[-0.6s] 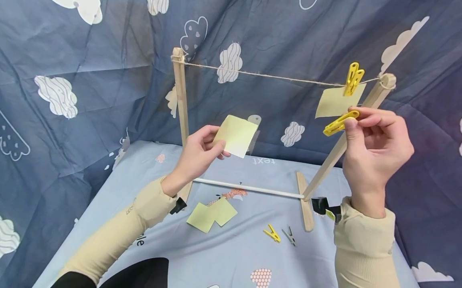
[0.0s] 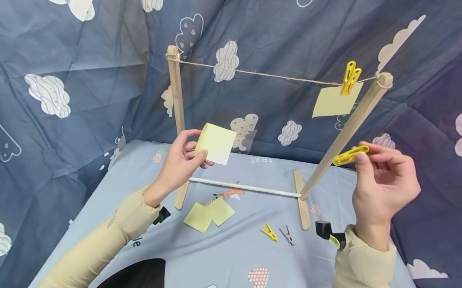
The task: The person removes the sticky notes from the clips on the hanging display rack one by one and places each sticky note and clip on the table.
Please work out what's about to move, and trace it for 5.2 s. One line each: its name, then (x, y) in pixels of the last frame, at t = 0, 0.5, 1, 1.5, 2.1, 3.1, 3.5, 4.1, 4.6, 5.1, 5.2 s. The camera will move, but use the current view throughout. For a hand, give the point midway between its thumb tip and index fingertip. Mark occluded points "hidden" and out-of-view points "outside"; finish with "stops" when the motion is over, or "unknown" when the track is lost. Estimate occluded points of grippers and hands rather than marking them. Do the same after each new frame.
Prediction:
yellow sticky note: (215, 144) (208, 158) (200, 170) (198, 194) (198, 219) (194, 229) (194, 230) (194, 231) stops
yellow plastic clothespin: (350, 156) (338, 179) (319, 195) (301, 219) (288, 238) (283, 247) (282, 249) (281, 256) (288, 255) stops
left hand: (212, 143) (201, 153) (195, 168) (198, 191) (203, 216) (198, 223) (199, 223) (199, 220) (204, 211) (208, 191) (209, 186)
right hand: (371, 154) (357, 179) (332, 195) (307, 217) (291, 239) (283, 250) (282, 251) (284, 245) (295, 232) (312, 208) (317, 201)

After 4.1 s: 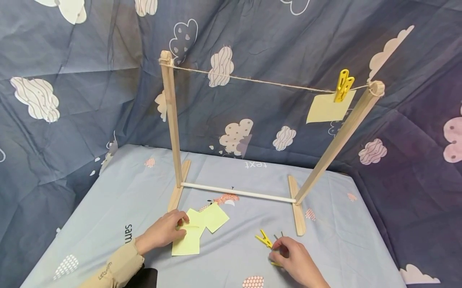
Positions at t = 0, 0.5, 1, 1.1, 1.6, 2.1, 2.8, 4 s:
left hand: (193, 227) (198, 217) (202, 197) (203, 192) (218, 159) (249, 141) (281, 130) (322, 119)
right hand: (279, 252) (290, 238) (306, 214) (312, 206) (348, 161) (370, 115) (360, 79) (352, 76)

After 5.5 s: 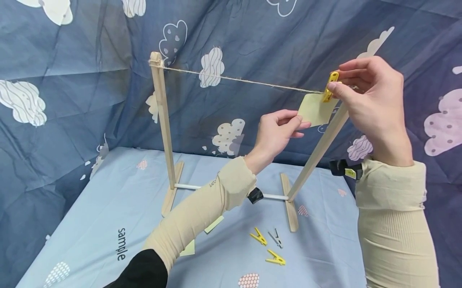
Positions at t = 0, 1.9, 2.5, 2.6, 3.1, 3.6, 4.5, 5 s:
yellow sticky note: (317, 110) (312, 122) (313, 124) (312, 123) (303, 121) (292, 121) (260, 131) (243, 138)
yellow plastic clothespin: (331, 86) (335, 78) (339, 77) (340, 76) (342, 82) (346, 90) (350, 115) (348, 133)
left hand: (312, 115) (301, 122) (301, 122) (301, 122) (295, 121) (290, 124) (258, 134) (241, 139)
right hand: (342, 78) (352, 62) (358, 61) (360, 62) (364, 66) (369, 76) (369, 108) (366, 127)

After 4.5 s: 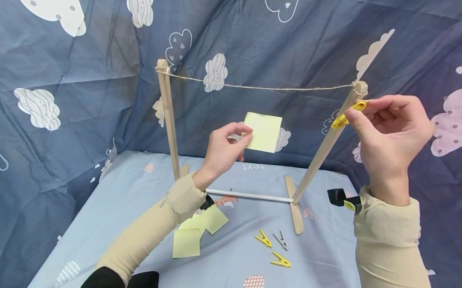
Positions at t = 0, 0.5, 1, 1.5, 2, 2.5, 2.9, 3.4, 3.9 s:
yellow sticky note: (262, 132) (246, 139) (230, 145) (226, 158) (227, 176) (227, 190) (230, 204) (227, 224) (225, 238)
yellow plastic clothespin: (348, 115) (347, 133) (340, 154) (333, 171) (313, 187) (296, 199) (288, 214) (281, 230) (277, 240)
left hand: (260, 135) (243, 141) (229, 148) (225, 161) (227, 179) (229, 190) (229, 203) (227, 220) (226, 228)
right hand: (366, 108) (365, 126) (357, 147) (347, 166) (324, 184) (302, 199) (292, 213) (284, 227) (278, 238)

